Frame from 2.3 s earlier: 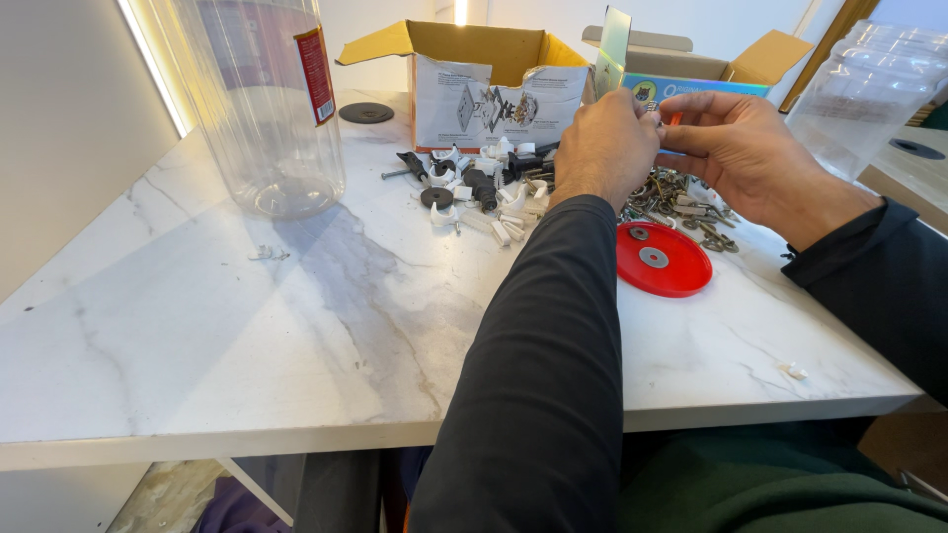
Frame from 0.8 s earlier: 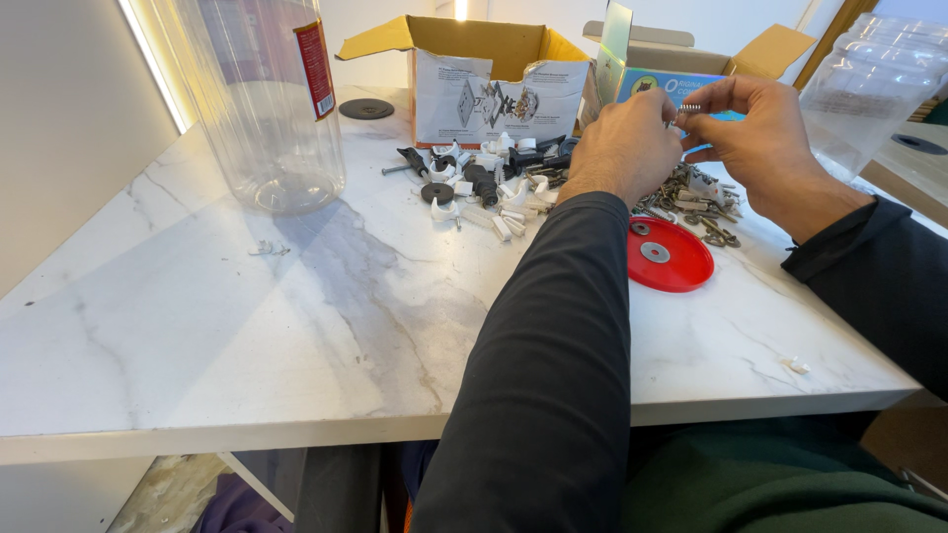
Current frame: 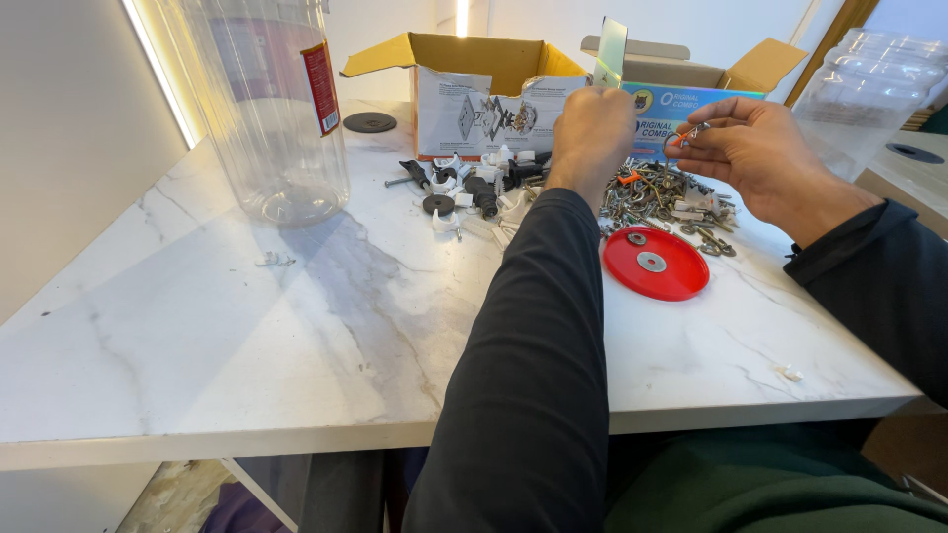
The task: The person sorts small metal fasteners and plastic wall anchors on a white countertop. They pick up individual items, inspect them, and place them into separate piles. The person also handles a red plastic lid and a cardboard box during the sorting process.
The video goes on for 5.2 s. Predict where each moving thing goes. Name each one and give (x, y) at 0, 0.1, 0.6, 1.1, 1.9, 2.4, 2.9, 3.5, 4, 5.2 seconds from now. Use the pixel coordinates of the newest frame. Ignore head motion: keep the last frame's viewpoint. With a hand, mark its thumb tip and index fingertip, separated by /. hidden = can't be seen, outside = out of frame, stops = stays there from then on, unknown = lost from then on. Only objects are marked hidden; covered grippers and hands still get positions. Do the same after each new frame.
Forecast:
orange plastic clip: (683, 141) (677, 136) (692, 117) (671, 137) (664, 130) (672, 127) (694, 90) (685, 85) (662, 100) (716, 63)
silver screw: (696, 130) (696, 130) (691, 131) (665, 154) (659, 151) (665, 149) (692, 129) hidden hidden hidden
left hand: (615, 97)/(622, 98) (601, 93)/(612, 82) (575, 64)/(558, 44) (587, 52)/(586, 59) (549, 80)/(518, 46) (582, 91)/(547, 48) (667, 125)/(661, 91) (676, 97)/(661, 83) (670, 103)/(659, 98) (636, 153)/(635, 136)
right hand: (692, 129)/(693, 120) (691, 133)/(696, 117) (706, 109)/(713, 99) (680, 133)/(690, 127) (670, 149)/(672, 134) (675, 139)/(685, 127) (707, 102)/(725, 81) (706, 96)/(703, 75) (684, 103)/(675, 86) (699, 118)/(722, 66)

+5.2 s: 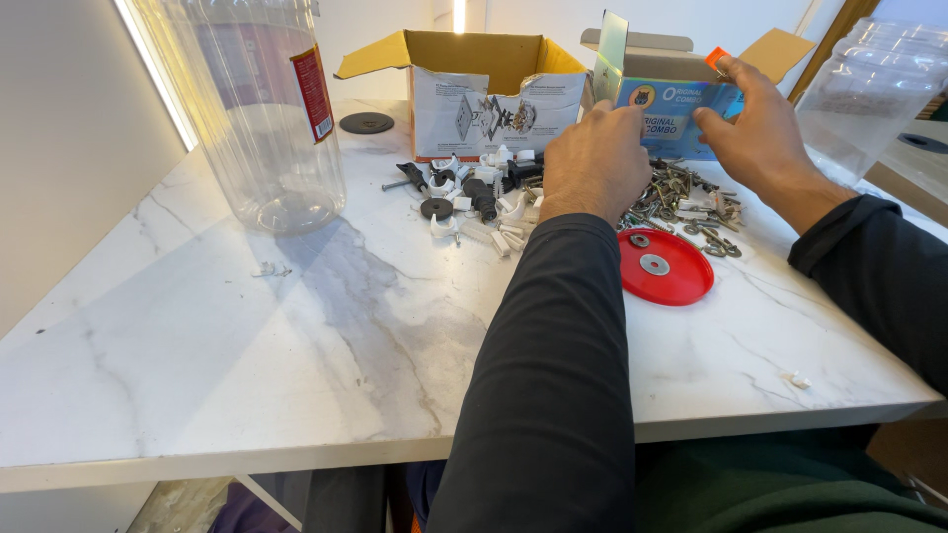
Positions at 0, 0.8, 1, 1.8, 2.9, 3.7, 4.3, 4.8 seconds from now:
orange plastic clip: (717, 59) (703, 78) hidden hidden hidden hidden hidden hidden
black round plastic washer: hidden hidden hidden hidden hidden (659, 101) (671, 82) (647, 83)
left hand: (637, 153)/(635, 137) (622, 118)/(609, 71) (578, 90)/(544, 20) (568, 155)/(574, 147) (583, 147)/(588, 137) (651, 99)/(648, 87) (658, 75)/(659, 58) (639, 79)/(635, 68)
right hand: (700, 116)/(724, 62) (685, 133)/(714, 76) (683, 129)/(720, 72) (640, 173)/(633, 146) (635, 177)/(620, 158) (682, 101)/(679, 83) (696, 77)/(697, 77) (672, 104)/(665, 99)

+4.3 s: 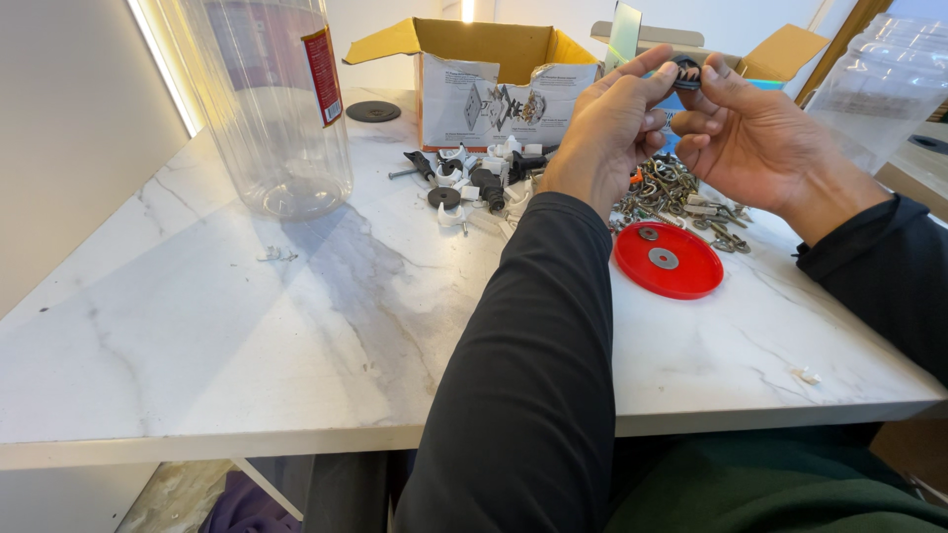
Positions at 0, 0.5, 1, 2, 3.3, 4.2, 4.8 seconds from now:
black round plastic washer: (686, 71) (661, 72) (692, 50) hidden hidden hidden hidden
left hand: (673, 64)/(674, 47) (653, 68)/(649, 56) (631, 83)/(631, 71) (617, 180)/(603, 166) (601, 179)/(601, 158) (595, 162)/(603, 145) (623, 136)/(614, 102)
right hand: (712, 67)/(714, 66) (687, 94)/(680, 88) (714, 78)/(699, 58) (642, 163)/(627, 152) (660, 153)/(651, 136) (656, 159)/(647, 142) (660, 142)/(652, 123)

